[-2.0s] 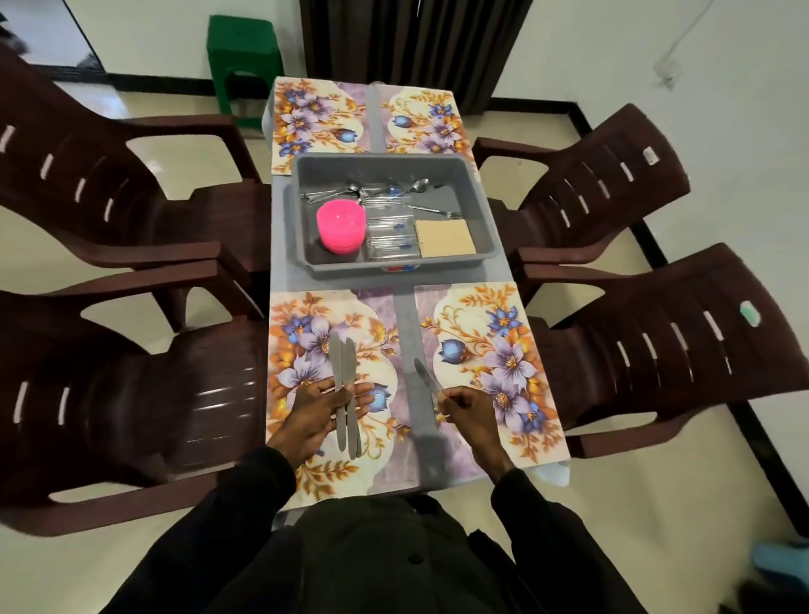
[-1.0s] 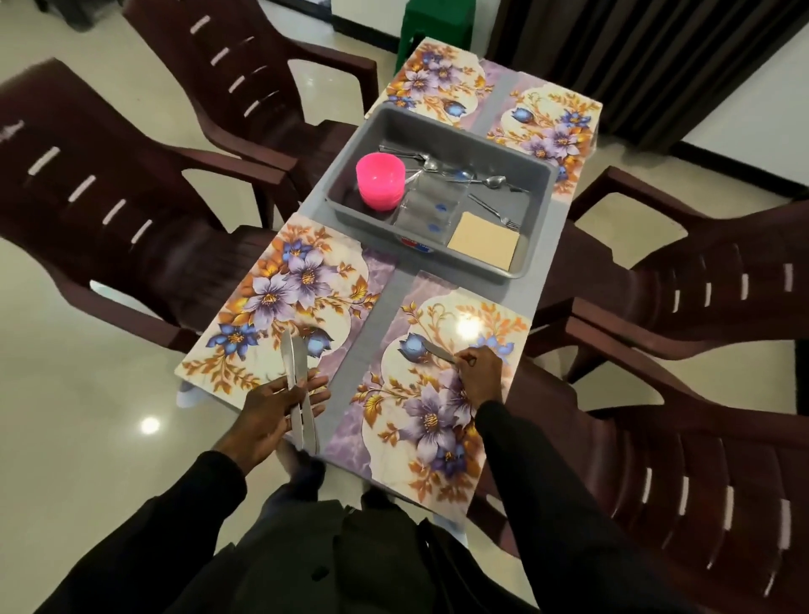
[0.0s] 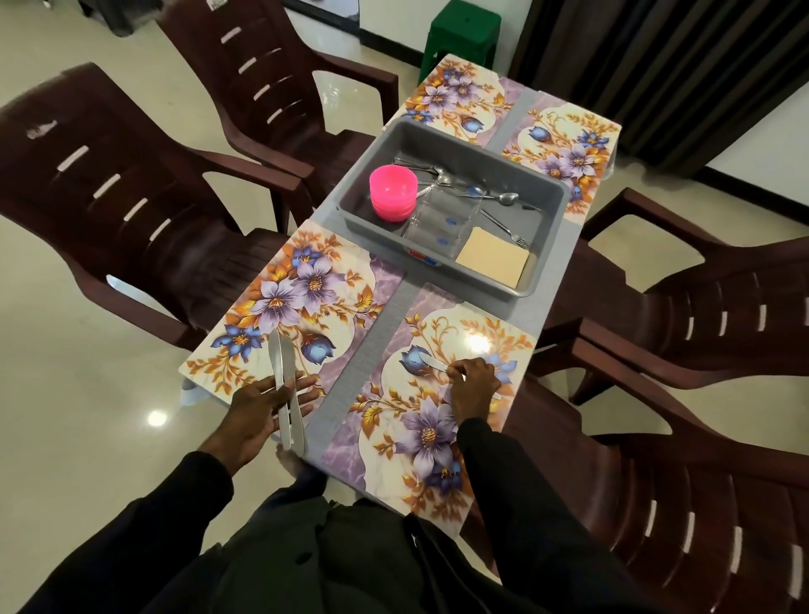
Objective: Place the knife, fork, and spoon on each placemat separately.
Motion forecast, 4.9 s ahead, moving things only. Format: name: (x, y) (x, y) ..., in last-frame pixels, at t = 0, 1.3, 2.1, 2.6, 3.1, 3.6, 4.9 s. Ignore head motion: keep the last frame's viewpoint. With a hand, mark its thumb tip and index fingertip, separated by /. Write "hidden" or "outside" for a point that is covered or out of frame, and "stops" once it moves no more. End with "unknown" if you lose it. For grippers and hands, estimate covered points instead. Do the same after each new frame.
silver table knife: (292, 396) (252, 385) (258, 359) (293, 375) (309, 381) (305, 374) hidden
silver table knife: (292, 396) (233, 386) (153, 336) (190, 301) (178, 270) (155, 245) (168, 235)
silver table knife: (279, 390) (222, 385) (144, 327) (183, 291) (176, 259) (154, 234) (167, 222)
left hand: (290, 385)/(298, 374) (241, 385)/(246, 374) (159, 328)/(178, 326) (191, 296)/(204, 295) (180, 267)/(193, 268) (155, 239)/(173, 245) (169, 228)/(185, 234)
right hand: (455, 371)/(452, 373) (259, 368)/(260, 368) (248, 337)/(248, 343) (284, 359)/(284, 361) (286, 371)/(289, 380) (279, 363)/(281, 376) unknown

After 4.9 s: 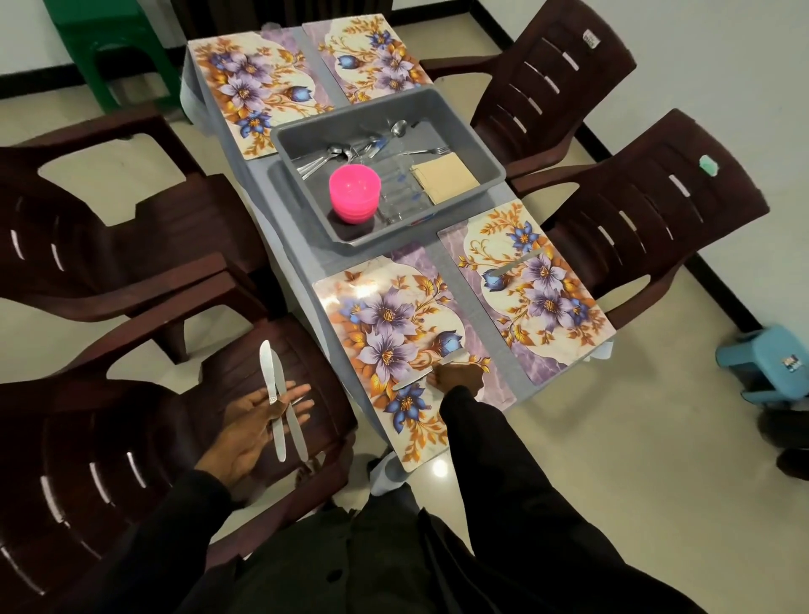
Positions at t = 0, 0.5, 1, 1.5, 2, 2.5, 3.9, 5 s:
silver table knife: (289, 406) (283, 409) (281, 421) (326, 465) (306, 557) outside outside outside
silver table knife: (273, 400) (266, 405) (264, 416) (308, 461) (287, 568) outside outside outside
left hand: (287, 399)/(296, 389) (281, 402)/(289, 392) (281, 416)/(289, 403) (327, 464)/(335, 447) (311, 567)/(314, 543) outside outside outside

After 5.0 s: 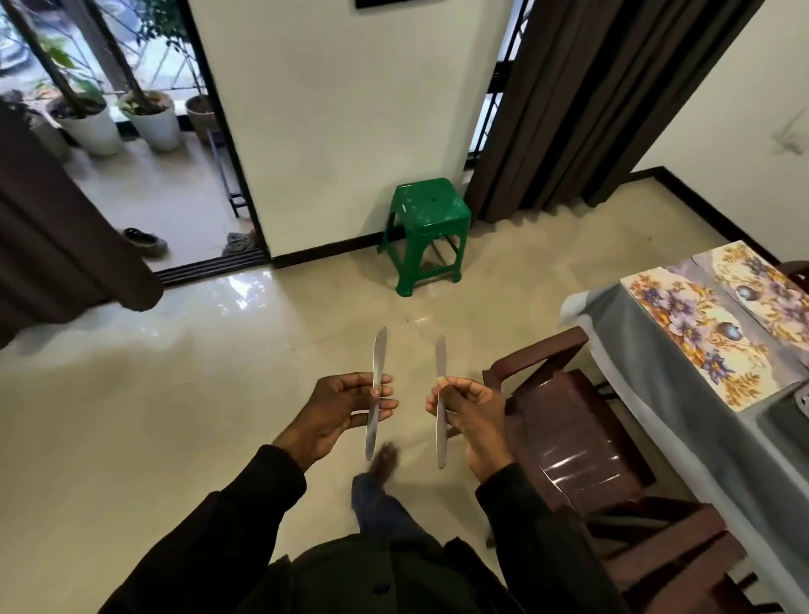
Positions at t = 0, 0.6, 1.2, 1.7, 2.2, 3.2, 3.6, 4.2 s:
silver table knife: (441, 401) (471, 249) (537, 203) (599, 220) (696, 278) (724, 338) (723, 339) (717, 338)
silver table knife: (375, 392) (436, 241) (515, 181) (584, 190) (676, 214) (700, 224) (694, 217) (700, 207)
left hand: (380, 396)/(387, 385) (442, 233)/(444, 235) (518, 180)/(521, 181) (589, 186)/(589, 192) (682, 214)/(679, 220) (705, 223)/(704, 228) (700, 216)/(698, 221) (704, 206)/(704, 211)
right hand: (440, 383)/(439, 387) (468, 242)/(473, 238) (541, 197)/(539, 201) (601, 214)/(604, 219) (696, 276)/(699, 278) (717, 338)/(714, 341) (716, 336)/(714, 341) (722, 260)/(718, 260)

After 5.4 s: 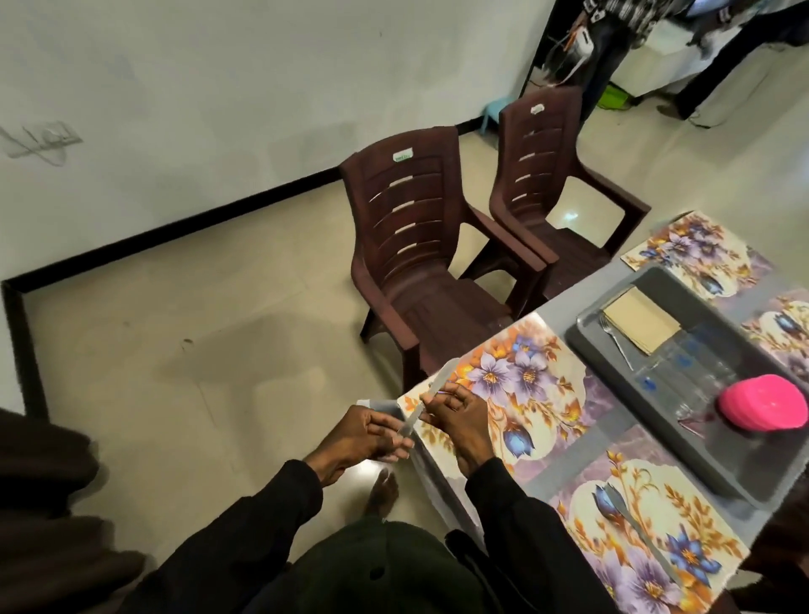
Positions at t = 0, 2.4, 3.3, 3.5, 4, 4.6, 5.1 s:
silver table knife: (426, 400) (489, 425) stops
left hand: (403, 441)/(406, 431) (470, 286)/(472, 294) (565, 325)/(565, 329) (583, 330)/(585, 335) (619, 331)/(623, 336) (616, 322)/(617, 329) (620, 327)/(623, 334)
right hand: (424, 403)/(430, 398) (489, 412)/(491, 450) (614, 414)/(618, 408) (641, 421)/(644, 414) (684, 399)/(679, 392) (637, 372)/(627, 362) (646, 370)/(635, 364)

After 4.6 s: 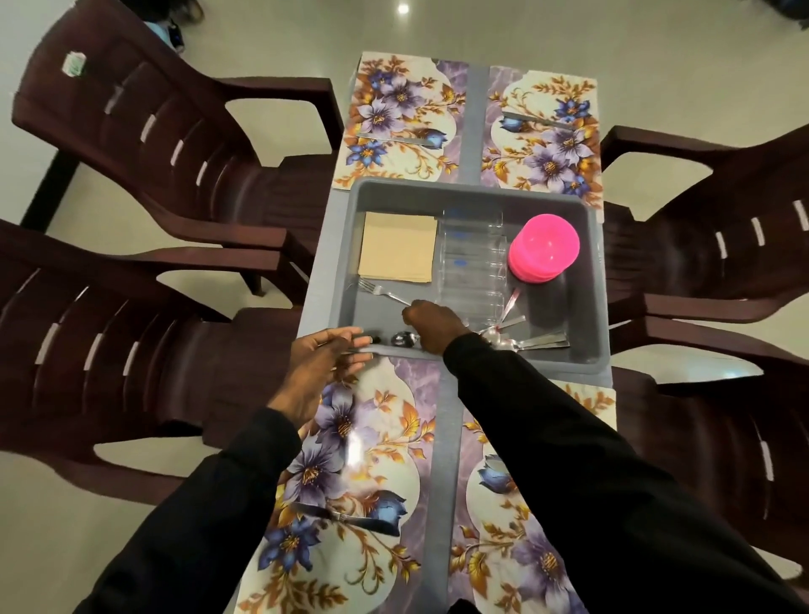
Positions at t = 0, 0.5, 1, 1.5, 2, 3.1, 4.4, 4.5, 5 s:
silver fork: (389, 295) (392, 296) (388, 297) (383, 298) (399, 326) (396, 332) (410, 342) (413, 342) (427, 346)
silver fork: hidden hidden hidden hidden hidden (534, 338) (541, 331) (539, 323) (448, 334)
left hand: (352, 335)/(363, 334) (361, 336)/(373, 334) (349, 338)/(361, 334) (379, 319)/(383, 316) (395, 316)/(402, 315) (394, 328)/(401, 324) (412, 339)/(419, 338) (415, 340)/(421, 338) (428, 341)/(435, 340)
right hand: (428, 326)/(414, 319) (433, 320)/(421, 319) (409, 306)/(403, 295) (408, 315)/(406, 316) (494, 341)/(483, 334) (535, 349)/(526, 347) (541, 329)/(537, 332) (538, 317)/(531, 319) (459, 337)/(453, 328)

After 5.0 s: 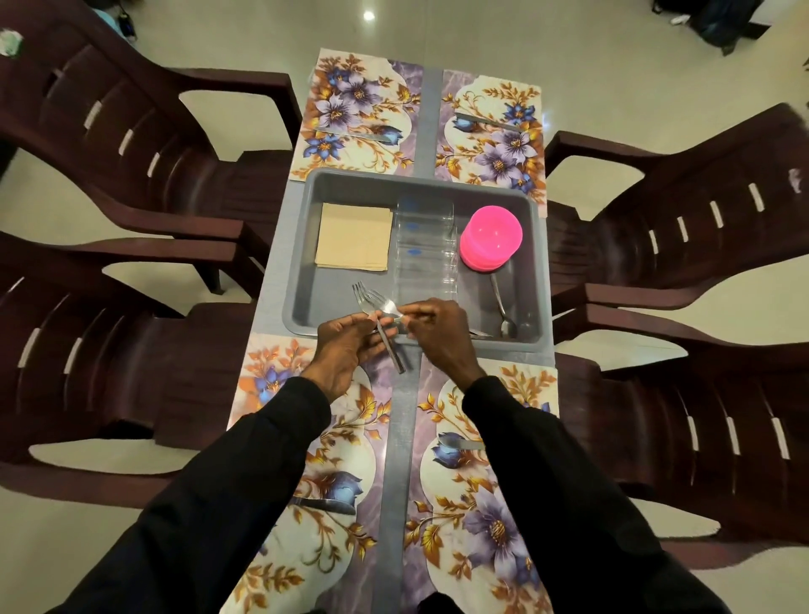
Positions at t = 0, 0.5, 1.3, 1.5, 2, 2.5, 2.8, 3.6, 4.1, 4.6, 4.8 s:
silver fork: (378, 328) (361, 337) (356, 346) (359, 343) (360, 334) (349, 338) (346, 340) (340, 344) (341, 349) (339, 360) (340, 363)
silver fork: (398, 315) (372, 340) (363, 347) (364, 344) (366, 335) (351, 336) (347, 339) (341, 344) (342, 349) (342, 360) (343, 362)
silver fork: (462, 326) (462, 326) (464, 332) (458, 320) (383, 325) (358, 339) (353, 340) (347, 345) (349, 350) (349, 361) (350, 365)
silver fork: hidden hidden hidden hidden hidden (456, 332) (466, 332) (467, 327) (472, 327) (471, 325) (481, 317)
left hand: (377, 321)/(385, 321) (366, 331)/(367, 331) (362, 344)/(367, 339) (365, 338)/(371, 334) (367, 330)/(368, 325) (351, 328)/(356, 325) (344, 327)/(352, 325) (337, 332)/(345, 328) (339, 336)/(346, 332) (339, 345)/(347, 343) (338, 350)/(348, 345)
right hand: (409, 317)/(403, 310) (378, 333)/(379, 330) (471, 329)/(474, 332) (471, 320)/(469, 323) (394, 334)/(394, 329) (439, 323)/(437, 319) (459, 337)/(465, 335) (475, 340)/(467, 335) (480, 339)/(471, 332) (459, 331)/(461, 332) (468, 322)/(469, 323)

